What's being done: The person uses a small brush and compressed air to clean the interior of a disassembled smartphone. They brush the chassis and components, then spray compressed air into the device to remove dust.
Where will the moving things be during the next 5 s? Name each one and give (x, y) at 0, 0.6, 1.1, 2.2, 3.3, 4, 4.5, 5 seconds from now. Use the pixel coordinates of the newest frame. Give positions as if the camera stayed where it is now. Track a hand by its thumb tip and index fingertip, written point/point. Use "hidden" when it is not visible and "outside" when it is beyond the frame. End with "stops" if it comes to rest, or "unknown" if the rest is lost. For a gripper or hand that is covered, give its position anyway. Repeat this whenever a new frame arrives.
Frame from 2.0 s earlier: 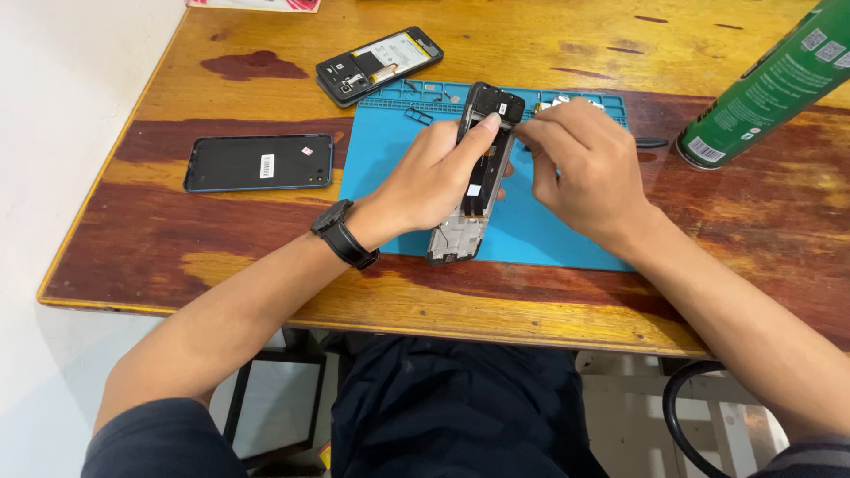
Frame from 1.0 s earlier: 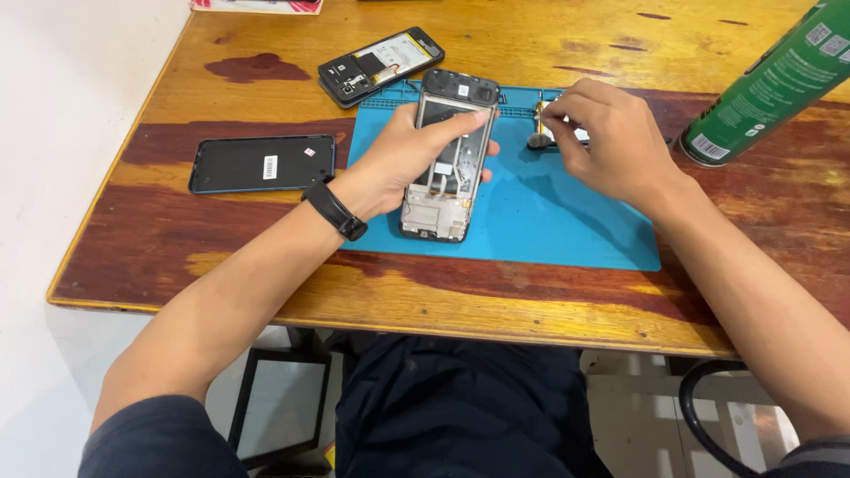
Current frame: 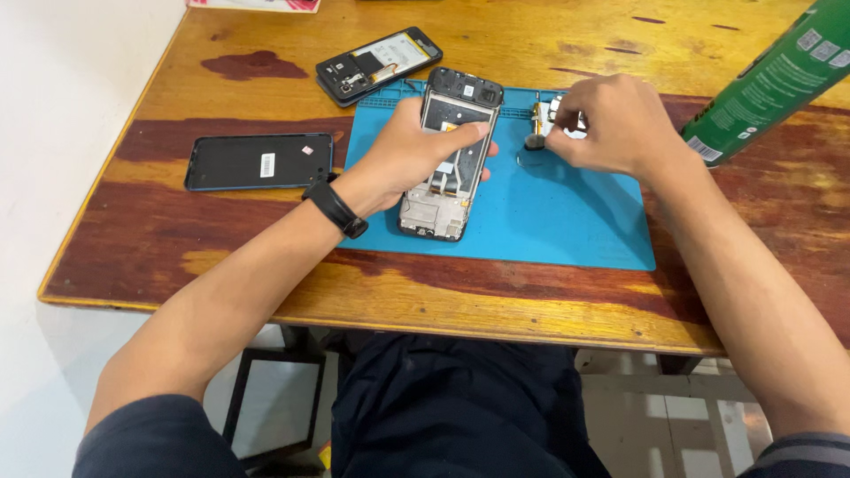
disassembled smartphone chassis: (450, 155) (446, 163) (422, 186) (428, 187) (431, 191) (437, 192) (433, 191) (430, 187)
small black brush: (555, 142) (574, 177) (586, 202) (556, 164) (527, 184) (517, 188) (545, 165) (524, 172)
left hand: (483, 130)/(486, 127) (453, 77)/(485, 136) (454, 92)/(469, 174) (465, 112)/(469, 177) (469, 115)/(474, 173) (481, 114)/(482, 177) (466, 115)/(473, 166) (463, 113)/(468, 169)
right hand: (557, 134)/(566, 124) (557, 159)/(554, 150) (586, 211)/(588, 186) (552, 166)/(549, 160) (524, 188)/(518, 176) (528, 188)/(520, 178) (543, 166)/(538, 162) (529, 174)/(517, 171)

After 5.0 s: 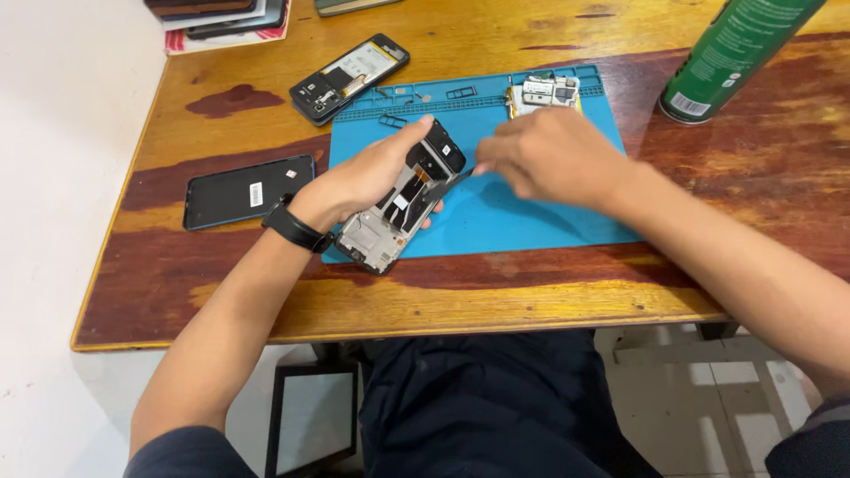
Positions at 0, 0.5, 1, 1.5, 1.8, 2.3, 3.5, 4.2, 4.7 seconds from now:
small black brush: (470, 174) (450, 191) (476, 167) (463, 185) (490, 161) (503, 131) (484, 167) (427, 190) (474, 201)
left hand: (420, 121)/(439, 173) (427, 112)/(452, 178) (420, 114)/(444, 168) (418, 114)/(439, 182) (420, 117)/(437, 192) (419, 115)/(443, 192) (429, 113)/(444, 191) (431, 121)/(433, 208) (429, 120)/(436, 199)
right hand: (495, 169)/(483, 169) (486, 187)/(477, 184) (493, 168)/(485, 167) (497, 177)/(483, 179) (513, 154)/(498, 147) (520, 128)/(523, 122) (490, 173)/(509, 160) (476, 200)/(437, 178) (490, 204)/(521, 182)

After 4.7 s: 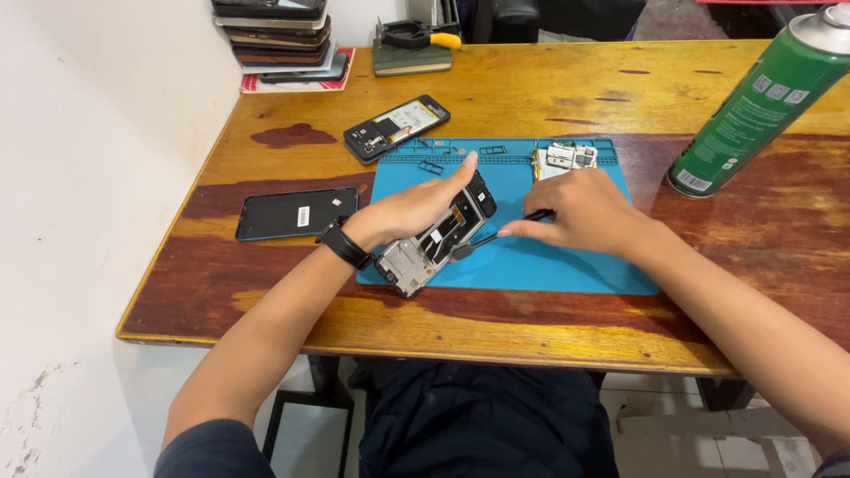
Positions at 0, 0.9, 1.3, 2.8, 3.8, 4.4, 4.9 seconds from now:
small black brush: (497, 235) (507, 206) (474, 247) (479, 238) (476, 243) (489, 216) (490, 216)
left hand: (466, 160)/(462, 230) (461, 156)/(469, 223) (469, 153)/(471, 224) (473, 153)/(465, 223) (482, 150)/(456, 221) (454, 157)/(459, 229) (454, 159)/(455, 234)
right hand: (511, 239)/(540, 223) (510, 216)/(544, 196) (493, 251)/(520, 226) (493, 245)/(527, 221) (493, 250)/(530, 226) (501, 223)/(530, 197) (500, 222)/(527, 197)

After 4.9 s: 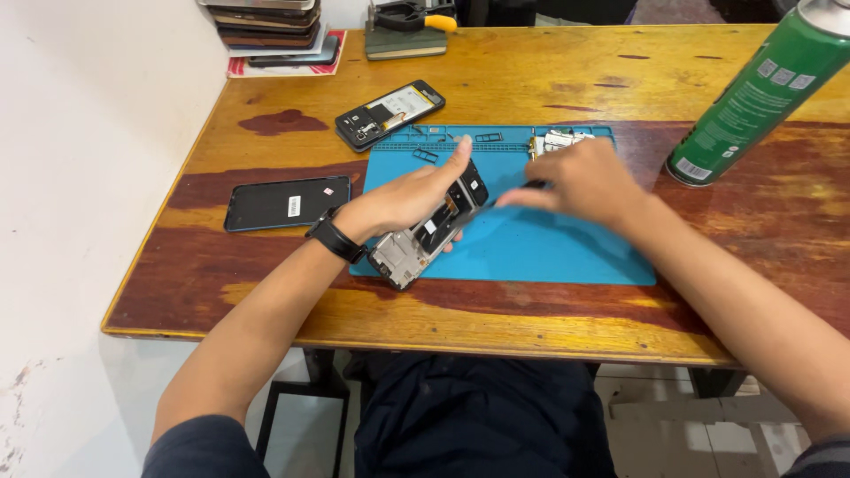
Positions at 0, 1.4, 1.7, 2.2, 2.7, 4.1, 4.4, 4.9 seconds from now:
small black brush: (493, 204) (506, 188) (496, 199) (496, 203) (486, 204) (503, 192) (480, 220) (479, 221)
left hand: (458, 144)/(456, 222) (462, 135)/(468, 214) (464, 134)/(473, 207) (461, 135)/(469, 208) (458, 134)/(467, 208) (457, 137)/(456, 210) (461, 139)/(459, 223) (470, 137)/(456, 219)
right hand: (503, 211)/(531, 186) (504, 191)/(543, 176) (503, 206)/(537, 187) (501, 209)/(535, 189) (497, 213)/(529, 194) (508, 199)/(533, 177) (490, 227)/(521, 202) (488, 232)/(524, 205)

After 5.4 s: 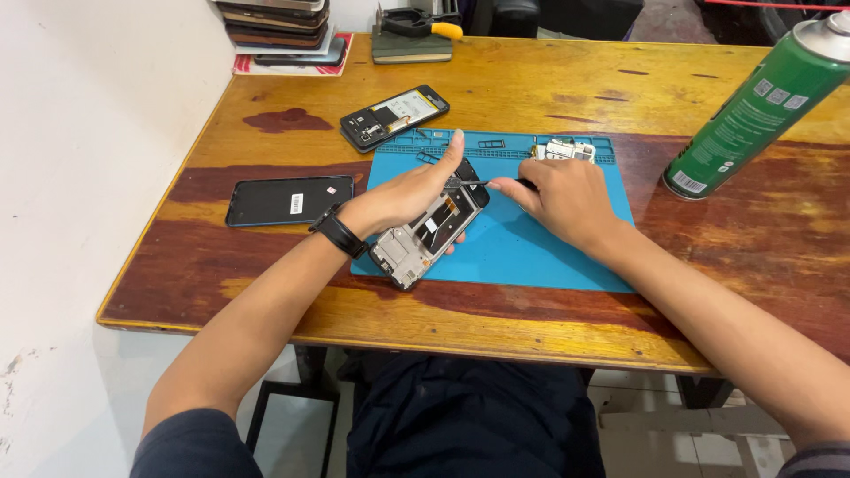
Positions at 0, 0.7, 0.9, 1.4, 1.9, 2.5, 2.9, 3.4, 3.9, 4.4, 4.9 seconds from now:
disassembled smartphone chassis: (429, 226) (430, 225) (429, 223) (432, 224) (455, 188) (452, 189) (449, 191) (450, 193) (422, 202) (414, 207) (470, 222)
small black brush: (487, 183) (503, 207) (505, 203) (504, 199) (513, 192) (489, 211) (496, 159) (483, 221) (536, 177) (560, 162) (560, 162)
left hand: (457, 133)/(466, 211) (458, 134)/(466, 213) (459, 133)/(468, 210) (451, 128)/(475, 208) (397, 105)/(498, 143) (399, 104)/(494, 144) (404, 105)/(494, 148) (409, 106)/(499, 147) (440, 132)/(471, 182) (443, 136)/(478, 178) (459, 142)/(516, 166)
right hand: (494, 190)/(531, 191) (506, 213)/(542, 212) (513, 209)/(551, 199) (505, 204)/(540, 195) (488, 210)/(530, 202) (489, 211)/(520, 203) (496, 175)/(532, 181) (498, 212)/(528, 203) (540, 170)/(555, 166) (528, 216)/(513, 201) (514, 189)/(503, 177)

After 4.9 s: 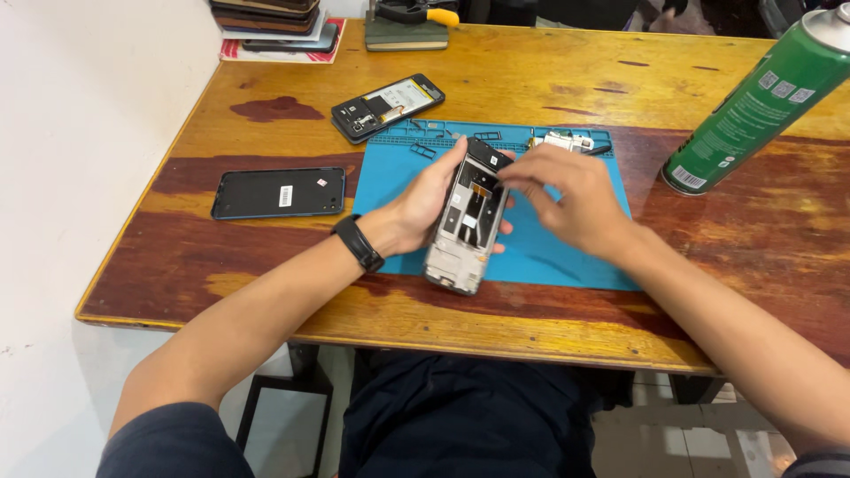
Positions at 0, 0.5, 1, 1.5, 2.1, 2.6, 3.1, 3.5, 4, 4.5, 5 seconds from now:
disassembled smartphone chassis: (469, 216) (465, 233) stops
left hand: (460, 134)/(516, 160) (461, 136)/(526, 180) (470, 138)/(527, 183) (469, 148)/(523, 197) (473, 146)/(514, 221) (472, 149)/(511, 221) (471, 147)/(527, 191) stops
right hand: (515, 184)/(504, 171) (483, 231)/(479, 218) (484, 243)/(482, 232) (484, 232)/(468, 217) (487, 226)/(477, 212) (487, 213)/(483, 203) (467, 244)/(464, 235) stops

